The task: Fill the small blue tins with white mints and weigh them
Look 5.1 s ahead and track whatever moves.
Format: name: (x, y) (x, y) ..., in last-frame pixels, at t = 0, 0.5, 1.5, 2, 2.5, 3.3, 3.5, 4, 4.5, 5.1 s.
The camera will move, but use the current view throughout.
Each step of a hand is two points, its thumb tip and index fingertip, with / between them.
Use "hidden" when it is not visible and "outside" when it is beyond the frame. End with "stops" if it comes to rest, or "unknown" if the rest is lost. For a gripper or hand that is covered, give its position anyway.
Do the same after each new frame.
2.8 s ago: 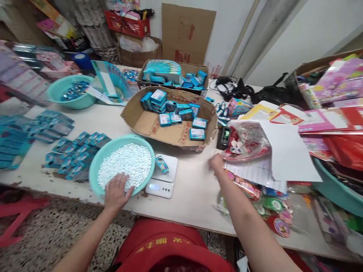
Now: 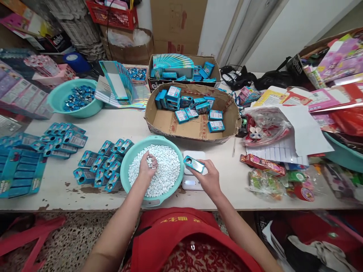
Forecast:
small blue tin: (195, 165) (174, 166) (198, 159) (198, 159) (200, 159) (197, 175) (186, 172) (181, 171) (184, 169) (118, 131)
small blue tin: (216, 126) (216, 126) (216, 126) (222, 122) (227, 171) (225, 180) stops
left hand: (150, 149)/(150, 155) (161, 141)/(161, 152) (212, 129)/(213, 119) (218, 131)/(219, 118) (200, 159)/(199, 148) (190, 162)/(194, 160) (167, 152)/(177, 157) (171, 160)/(170, 157) (174, 173)/(174, 159) (121, 127)/(115, 126)
right hand: (192, 167)/(195, 161) (172, 169)/(173, 161) (225, 166)/(226, 162) (239, 170)/(240, 167) (232, 172)/(236, 166) (197, 179)/(200, 172) (184, 176)/(187, 169) (179, 176)/(182, 169) (178, 174)/(182, 166) (227, 181)/(240, 181)

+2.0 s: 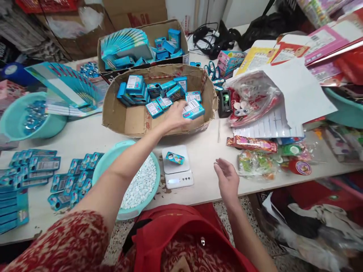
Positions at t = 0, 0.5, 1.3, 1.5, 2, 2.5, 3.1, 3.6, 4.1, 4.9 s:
small blue tin: (175, 159) (174, 159) (168, 182) (157, 180) (151, 180) (145, 183) (79, 150) (69, 157) stops
small blue tin: (193, 110) (199, 172) (207, 175) (207, 175) (207, 175) (207, 175) (207, 175) (192, 182) (137, 192) (126, 183)
left hand: (190, 123)/(189, 106) (166, 164)/(165, 151) (149, 175)/(159, 168) (126, 166)/(139, 169) (131, 174)/(132, 170) (130, 193)/(128, 177) (82, 143)/(74, 145) (128, 164)/(127, 163) (118, 168)/(121, 169) (96, 167)/(103, 170)
right hand: (215, 165)/(218, 159) (202, 174)/(210, 162) (161, 191)/(168, 179) (149, 189)/(154, 179) (145, 189)/(150, 179) (142, 189)/(149, 176) (207, 178)/(223, 173) (193, 183)/(200, 173) (132, 195)/(139, 183) (125, 188)/(125, 179)

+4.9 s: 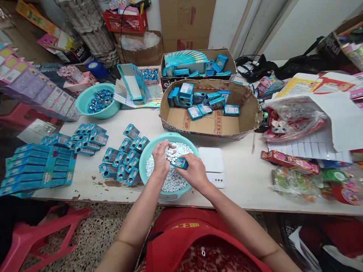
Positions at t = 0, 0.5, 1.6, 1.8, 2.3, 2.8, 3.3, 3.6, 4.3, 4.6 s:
small blue tin: (179, 162) (181, 162) (188, 163) (196, 166) (187, 166) (179, 165) (181, 163) (181, 163) (179, 160) (178, 162)
left hand: (168, 140)/(168, 145) (169, 138)/(170, 146) (168, 139)/(169, 141) (184, 148)/(183, 148) (167, 148)/(166, 153) (163, 144)/(162, 149) (163, 139)/(166, 148) stops
right hand: (177, 166)/(178, 159) (178, 165)/(179, 157) (186, 167)/(189, 159) (194, 170)/(197, 161) (185, 169)/(188, 162) (176, 169)/(176, 161) (178, 165)/(180, 158) (177, 165)/(179, 158) stops

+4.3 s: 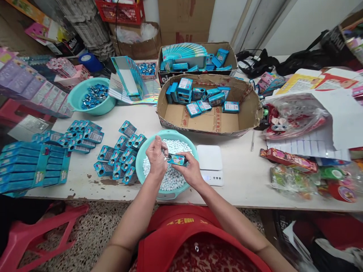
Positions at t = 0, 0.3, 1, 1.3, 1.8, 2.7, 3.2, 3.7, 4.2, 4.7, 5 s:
small blue tin: (176, 159) (176, 161) (208, 155) (214, 154) stops
small blue tin: (193, 109) (193, 109) (193, 109) (196, 107) (199, 114) (197, 200) (188, 162) (179, 159) (180, 157) stops
left hand: (160, 136)/(164, 147) (159, 136)/(164, 148) (169, 141)/(167, 138) (198, 112)/(196, 103) (203, 114)/(201, 107) (173, 152)/(168, 150) (167, 145)/(168, 148) (164, 136)/(164, 141) (167, 133)/(169, 140) (170, 135)/(172, 139) (167, 136)/(170, 137)
right hand: (173, 164)/(176, 155) (173, 165)/(176, 156) (208, 159)/(213, 151) (215, 155)/(219, 151) (235, 151)/(239, 146) (197, 201)/(192, 183) (185, 166)/(188, 157) (174, 161)/(176, 153) (176, 161)/(178, 152) stops

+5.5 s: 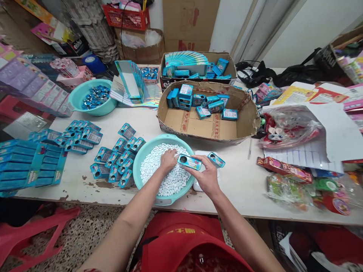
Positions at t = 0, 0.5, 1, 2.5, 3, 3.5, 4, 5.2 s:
small blue tin: (216, 159) (216, 159) (216, 159) (216, 159) (216, 159) (216, 159) (218, 159) (198, 165)
small blue tin: (189, 162) (178, 165) (175, 164) (176, 162) (196, 166) (256, 180) (245, 185) (245, 185)
left hand: (179, 155)/(177, 156) (161, 144)/(162, 149) (160, 140)/(162, 149) (165, 141)/(168, 143) (176, 146)/(174, 148) (196, 149)/(193, 152) (220, 163)/(223, 157) (185, 152)/(183, 151)
right hand: (186, 165)/(190, 157) (177, 168)/(178, 160) (172, 168)/(173, 160) (173, 165)/(175, 157) (193, 170)/(198, 162) (253, 178)/(260, 175) (245, 183)/(258, 181) (198, 169)/(201, 163)

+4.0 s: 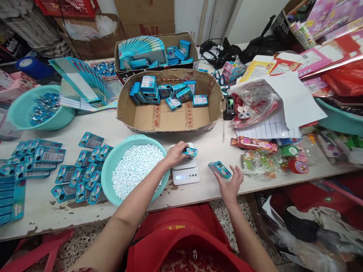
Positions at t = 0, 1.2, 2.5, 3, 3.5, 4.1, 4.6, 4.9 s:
small blue tin: (189, 152) (166, 164) (186, 151) (185, 152) (185, 152) (182, 148) (58, 150) (70, 154)
small blue tin: (220, 171) (220, 171) (220, 171) (220, 171) (220, 171) (221, 171) (184, 156) (184, 154)
left hand: (190, 156)/(192, 149) (150, 154)/(150, 152) (142, 154)/(142, 152) (147, 150)/(146, 148) (161, 144)/(160, 141) (180, 152)/(180, 142) (66, 146)/(56, 147) (78, 151)/(69, 152)
right hand: (217, 170)/(229, 164) (165, 169)/(169, 161) (183, 155)/(188, 151) (222, 165)/(228, 159) (233, 175)/(236, 172) (217, 171)/(223, 168) (181, 157)/(185, 152) (199, 159)/(206, 151)

